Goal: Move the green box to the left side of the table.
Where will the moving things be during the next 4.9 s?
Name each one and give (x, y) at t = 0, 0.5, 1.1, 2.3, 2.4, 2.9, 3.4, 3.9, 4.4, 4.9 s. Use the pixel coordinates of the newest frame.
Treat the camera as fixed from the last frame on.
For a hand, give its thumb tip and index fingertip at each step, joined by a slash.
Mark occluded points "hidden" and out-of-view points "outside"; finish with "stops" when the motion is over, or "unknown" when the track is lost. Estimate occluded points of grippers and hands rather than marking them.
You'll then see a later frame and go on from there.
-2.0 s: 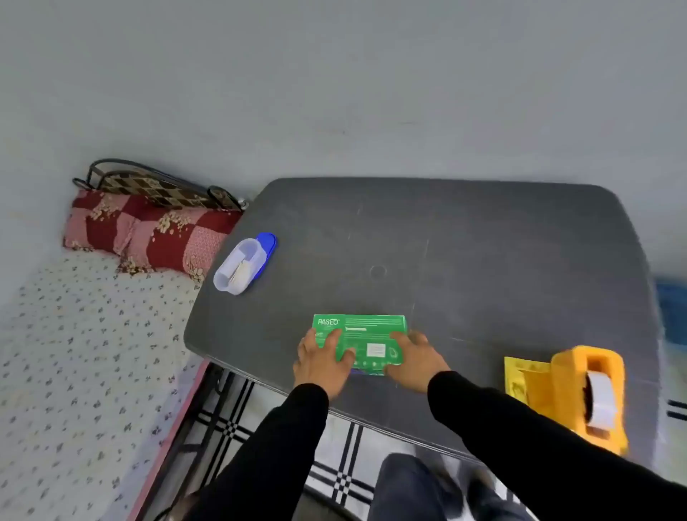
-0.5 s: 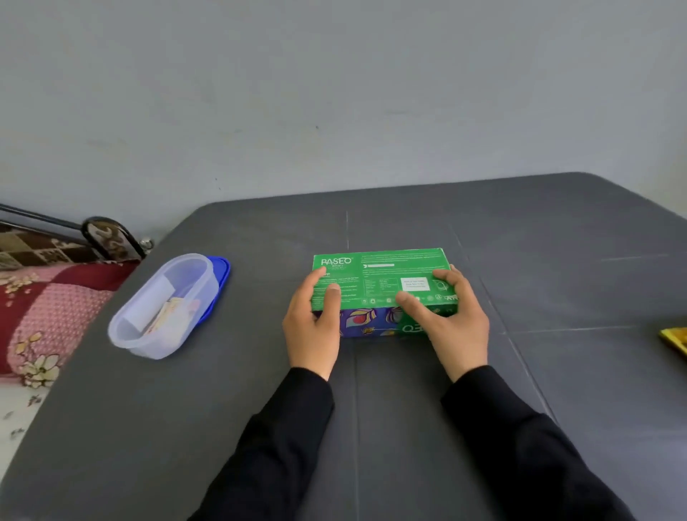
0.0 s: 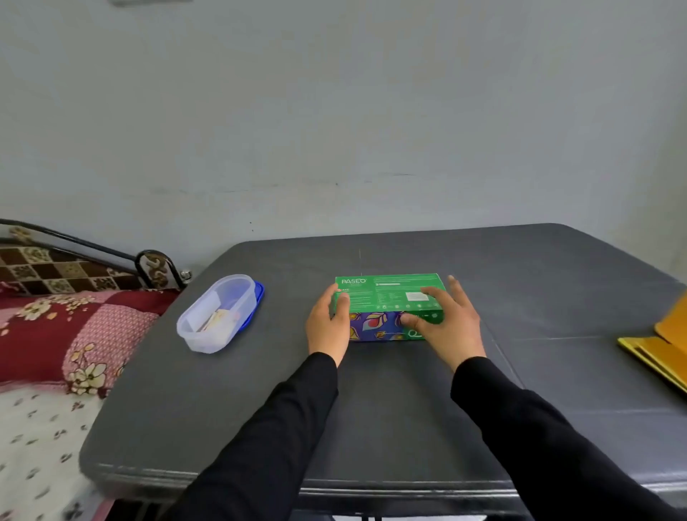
green Paseo tissue box: (390, 305) (383, 306) (383, 306) (383, 306) (383, 306) (398, 317) (262, 322) (136, 378) (223, 385) (223, 385)
clear plastic container with blue lid: (220, 313) (220, 313) (222, 299) (239, 262) stops
orange tape dispenser: (676, 324) (676, 324) (676, 324) (676, 324) (676, 324) (676, 324) (676, 324) (676, 324) (676, 324) outside
left hand: (345, 294)/(339, 284) (230, 294)/(235, 285) (193, 292)/(202, 304) (290, 254)/(298, 255) (342, 263)/(343, 265) (365, 293)/(361, 311) (257, 300)/(259, 310) (177, 330)/(177, 335) (414, 297)/(412, 283) (663, 342)/(647, 328)
right hand: (402, 319)/(420, 293) (252, 343)/(263, 320) (214, 328)/(239, 299) (312, 275)/(313, 281) (357, 288)/(366, 296) (410, 310)/(411, 306) (294, 316)/(287, 312) (219, 345)/(219, 346) (440, 295)/(446, 275) outside

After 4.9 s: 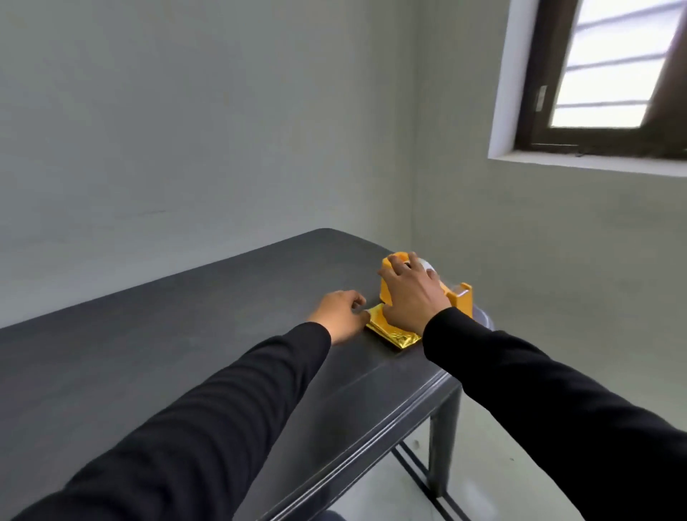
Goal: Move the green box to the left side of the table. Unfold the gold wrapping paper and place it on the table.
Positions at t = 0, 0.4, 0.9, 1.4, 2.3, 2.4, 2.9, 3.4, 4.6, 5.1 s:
gold foil wrapping paper: (391, 330) (398, 332) (352, 324) (144, 326) (69, 350) (66, 343) (59, 350) (89, 406) (54, 429) (103, 478)
orange tape dispenser: (424, 292) (421, 296) (385, 293) (226, 346) (86, 422) stops
left hand: (369, 310)/(364, 301) (383, 311)/(380, 310) (329, 291)/(335, 292) (69, 294)/(78, 292) (18, 323)/(11, 257) (8, 364)/(8, 285) outside/(25, 382) (1, 416)/outside (30, 448)/(30, 451) (75, 435)/(62, 431)
right hand: (390, 305)/(384, 272) (409, 302)/(403, 257) (368, 294)/(372, 248) (233, 333)/(244, 283) (69, 280)/(70, 278) (72, 274)/(73, 277) (151, 344)/(131, 343) (120, 393)/(131, 385) (70, 444)/(42, 427) (28, 470)/(45, 453)

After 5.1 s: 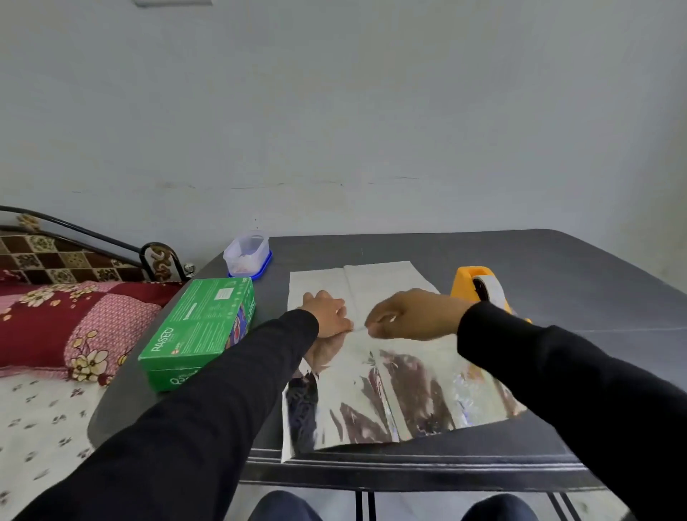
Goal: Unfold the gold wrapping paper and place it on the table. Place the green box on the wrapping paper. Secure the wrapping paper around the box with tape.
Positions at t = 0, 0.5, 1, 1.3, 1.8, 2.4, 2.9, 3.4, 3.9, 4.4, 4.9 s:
green Paseo tissue box: (201, 329) (201, 329) (201, 329) (216, 333) (339, 286) (360, 311) (369, 332) stops
gold foil wrapping paper: (381, 360) (356, 359) (356, 359) (356, 359) (356, 359) (356, 359) (356, 359) (363, 368) (362, 343) (366, 367) (364, 369)
left hand: (353, 323)/(340, 317) (352, 321)/(340, 302) (274, 307)/(266, 290) (247, 326)/(200, 294) (327, 298)/(303, 259) (328, 306)/(314, 282) (336, 268)/(338, 253) (342, 273)/(343, 268) (335, 259)/(333, 247) (312, 303)/(315, 304) (314, 316)/(317, 312)
right hand: (369, 330)/(365, 325) (370, 350)/(377, 327) (298, 329)/(302, 310) (249, 306)/(265, 287) (361, 270)/(378, 281) (392, 299)/(417, 312) (388, 260)/(380, 253) (384, 271)/(379, 268) (390, 240)/(380, 239) (396, 304)/(389, 306) (406, 330)/(403, 327)

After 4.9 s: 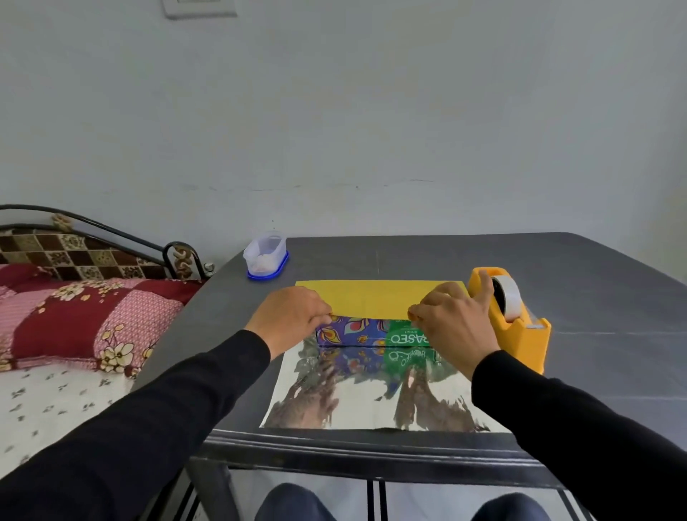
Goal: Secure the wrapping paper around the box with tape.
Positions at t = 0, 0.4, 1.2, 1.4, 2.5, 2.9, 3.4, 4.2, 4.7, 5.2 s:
gold foil wrapping paper: (381, 362) (377, 356) (380, 359) (386, 355) (400, 357) (400, 356) (401, 359) (410, 360) (408, 359) (399, 348)
left hand: (332, 311)/(334, 308) (317, 329)/(326, 322) (396, 303)/(397, 302) (403, 317)/(407, 312) stops
right hand: (421, 327)/(418, 324) (444, 325)/(425, 316) (434, 327)/(424, 319) (437, 334)/(423, 321) (520, 317)/(528, 318) (531, 307)/(520, 305) (536, 321)/(535, 312) (528, 354)/(528, 356) (428, 325)/(426, 333) (417, 319)/(415, 333)

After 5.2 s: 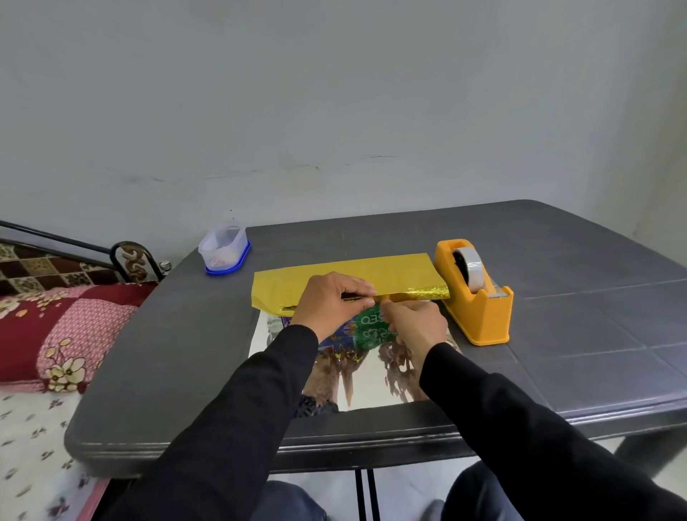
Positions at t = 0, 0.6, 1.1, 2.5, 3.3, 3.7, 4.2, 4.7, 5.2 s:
gold foil wrapping paper: (354, 337) (354, 336) (400, 313) (400, 313) (349, 344) (337, 340) (338, 340) (342, 338) (342, 301)
left hand: (372, 303)/(374, 291) (372, 303)/(373, 292) (399, 300)/(389, 277) (477, 344)/(479, 256) (329, 294)/(331, 292) (320, 300)/(323, 295) (318, 299)/(322, 295) (319, 300)/(321, 297) (454, 313)/(433, 262)
right hand: (385, 300)/(384, 314) (390, 302)/(409, 319) (464, 275)/(470, 285) (496, 323)/(494, 323) (381, 309)/(398, 291) (344, 306)/(358, 319) (346, 302)/(361, 322) (349, 304)/(362, 318) (479, 262)/(493, 271)

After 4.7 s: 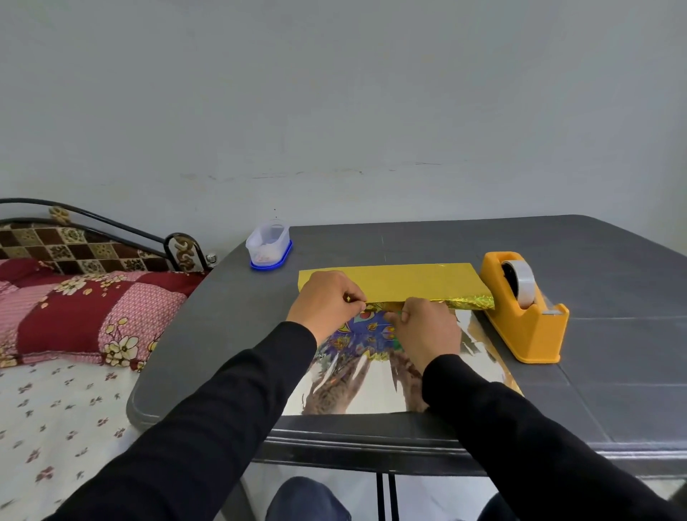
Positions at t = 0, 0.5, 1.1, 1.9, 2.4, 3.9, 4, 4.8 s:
gold foil wrapping paper: (384, 342) (384, 305) (384, 305) (384, 305) (384, 305) (390, 310) (388, 309) (425, 322)
left hand: (363, 302)/(365, 299) (503, 327)/(482, 273) (545, 338)/(520, 265) (530, 337)/(524, 271) (394, 287)/(394, 289) (328, 306)/(336, 298) (328, 306)/(336, 298) (428, 314)/(418, 292)
right hand: (392, 309)/(404, 323) (535, 276)/(549, 286) (545, 295)/(542, 297) (557, 331)/(552, 341) (462, 316)/(458, 309) (352, 314)/(370, 332) (348, 311)/(371, 328) (479, 283)/(492, 297)

